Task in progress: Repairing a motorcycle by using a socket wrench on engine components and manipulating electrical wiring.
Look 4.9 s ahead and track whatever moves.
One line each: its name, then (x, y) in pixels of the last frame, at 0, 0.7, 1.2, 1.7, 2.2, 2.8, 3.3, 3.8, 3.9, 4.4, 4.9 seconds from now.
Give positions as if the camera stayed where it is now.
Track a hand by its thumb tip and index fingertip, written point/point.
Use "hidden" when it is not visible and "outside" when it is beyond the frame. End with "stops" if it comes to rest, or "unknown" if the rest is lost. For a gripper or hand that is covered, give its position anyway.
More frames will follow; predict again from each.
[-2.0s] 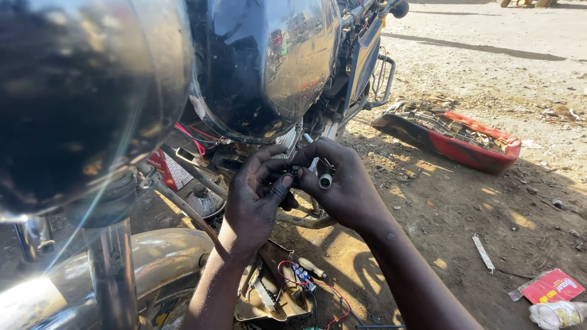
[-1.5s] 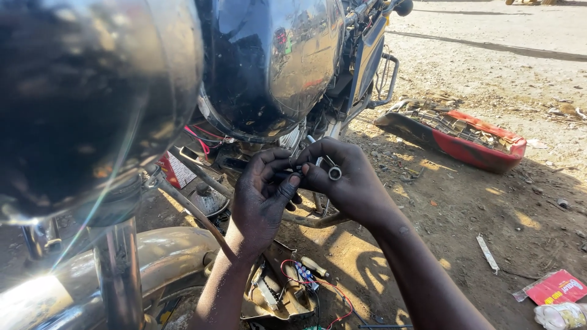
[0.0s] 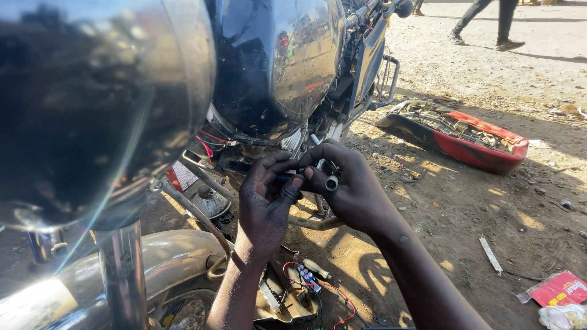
left hand: (299, 174)/(291, 154) (300, 176)/(299, 160) (299, 176)/(298, 159) (295, 175)/(299, 160) (292, 175)/(298, 161) (293, 176)/(293, 160) (295, 177)/(293, 163) stops

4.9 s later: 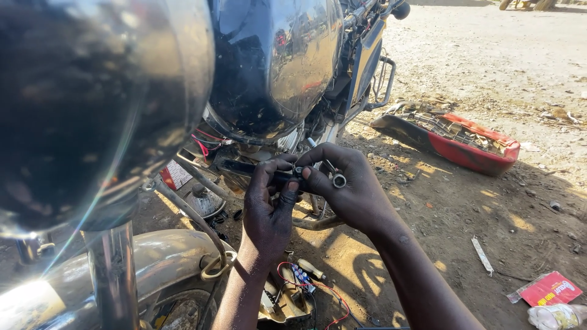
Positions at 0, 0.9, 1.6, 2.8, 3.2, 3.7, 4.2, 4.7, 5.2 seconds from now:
silver T-shaped socket wrench: (327, 163) (326, 161) (330, 158) (331, 159) (329, 159) (331, 155) (319, 94) (300, 111) (303, 126)
left hand: (293, 177)/(290, 165) (296, 179)/(291, 166) (294, 175)/(291, 160) (309, 171)/(294, 157) (310, 172)/(293, 156) (310, 172)/(298, 155) (305, 180)/(299, 162) stops
right hand: (301, 169)/(296, 165) (312, 152)/(304, 165) (314, 144)/(300, 164) (311, 149)/(299, 170) (312, 149)/(303, 168) (319, 142)/(303, 156) (306, 111)/(294, 114) (293, 137)/(299, 133) (310, 154)/(298, 140)

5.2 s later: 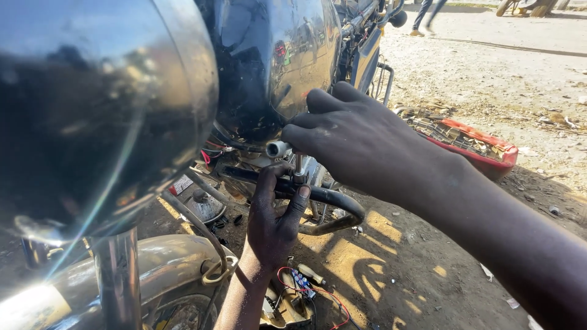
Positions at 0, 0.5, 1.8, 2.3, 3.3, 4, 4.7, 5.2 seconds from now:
silver T-shaped socket wrench: (301, 135) (292, 144) (295, 140) (301, 142) (300, 140) (294, 140) (300, 137) (306, 136)
left hand: (302, 188)/(295, 170) (301, 190)/(298, 172) (305, 187)/(297, 167) (303, 189)/(299, 170) (308, 186)/(307, 166) (309, 181)/(308, 176) (309, 184)/(308, 175) (310, 177)/(308, 175)
right hand: (308, 162)/(296, 148) (305, 135)/(321, 161) (310, 164)/(296, 151) (316, 143)/(297, 152) (300, 147)/(290, 150) (290, 150)/(307, 150) (289, 152)/(281, 145) (299, 146)/(283, 143)

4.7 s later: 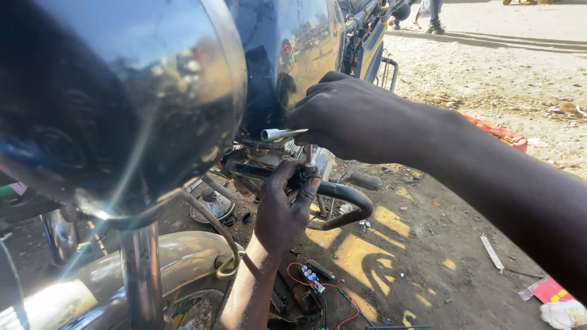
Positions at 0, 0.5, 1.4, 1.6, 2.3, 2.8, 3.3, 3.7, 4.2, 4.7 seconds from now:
right hand: (297, 147)/(289, 141) (307, 141)/(291, 139) (294, 149)/(309, 145) (301, 139)/(316, 140) (296, 155)/(309, 148) (285, 156)/(308, 146) (300, 170)/(298, 145) (299, 169)/(299, 146) (306, 170)/(303, 146) (305, 169)/(304, 141)

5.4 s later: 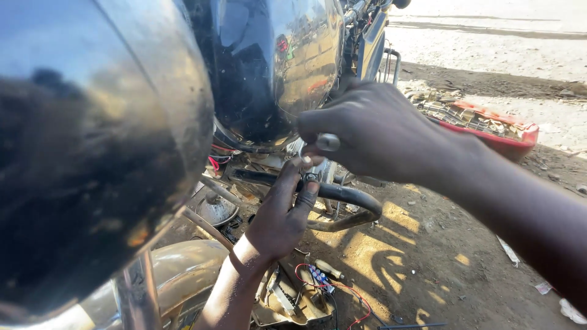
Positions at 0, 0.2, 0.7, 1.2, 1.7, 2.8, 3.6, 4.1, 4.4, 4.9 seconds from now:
silver T-shaped socket wrench: (330, 136) (353, 160) (333, 181) (332, 184) (331, 184) (334, 183) (327, 181) (333, 179) (338, 180) (337, 186)
left hand: (312, 182)/(321, 161) (304, 180)/(321, 160) (307, 181)/(316, 171) (308, 180)/(313, 171) (308, 180)/(313, 170) (303, 180)/(317, 163) (306, 181)/(318, 175) (305, 178)/(320, 168) (298, 173)/(314, 166) (296, 169)/(315, 166)
right hand: (307, 158)/(305, 147) (341, 169)/(320, 173) (314, 177)/(318, 184) (312, 181)/(324, 184) (314, 180)/(326, 185) (314, 178)/(324, 181) (310, 173)/(324, 182) (317, 168)/(321, 180) (316, 170)/(312, 171) (317, 177)/(315, 176)

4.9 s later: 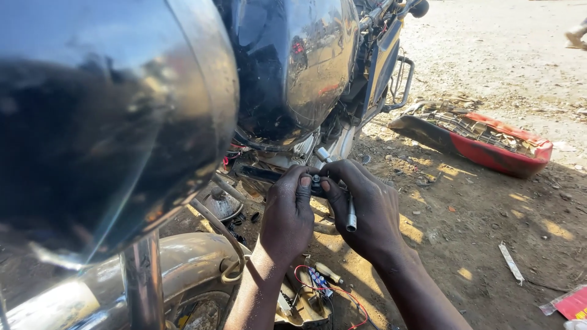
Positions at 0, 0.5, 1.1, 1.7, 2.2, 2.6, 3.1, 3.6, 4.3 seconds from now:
silver T-shaped socket wrench: (343, 187) (344, 186) (347, 189) (348, 186) (343, 181) (337, 184) (330, 187) (332, 191) (365, 159)
left hand: (303, 167)/(322, 166) (307, 168)/(315, 168) (309, 164)/(316, 170) (294, 167)/(322, 168) (317, 166)/(309, 175) (315, 166)/(312, 183) (313, 168)/(314, 183) (313, 163)/(314, 184) (305, 171)/(320, 173)
right hand: (323, 177)/(322, 176) (326, 178)/(320, 177) (318, 185)/(320, 174) (331, 173)/(318, 170) (326, 184)/(326, 180) (321, 187)/(336, 194) (320, 188)/(333, 197) (320, 186)/(333, 194) (373, 171)/(354, 157)

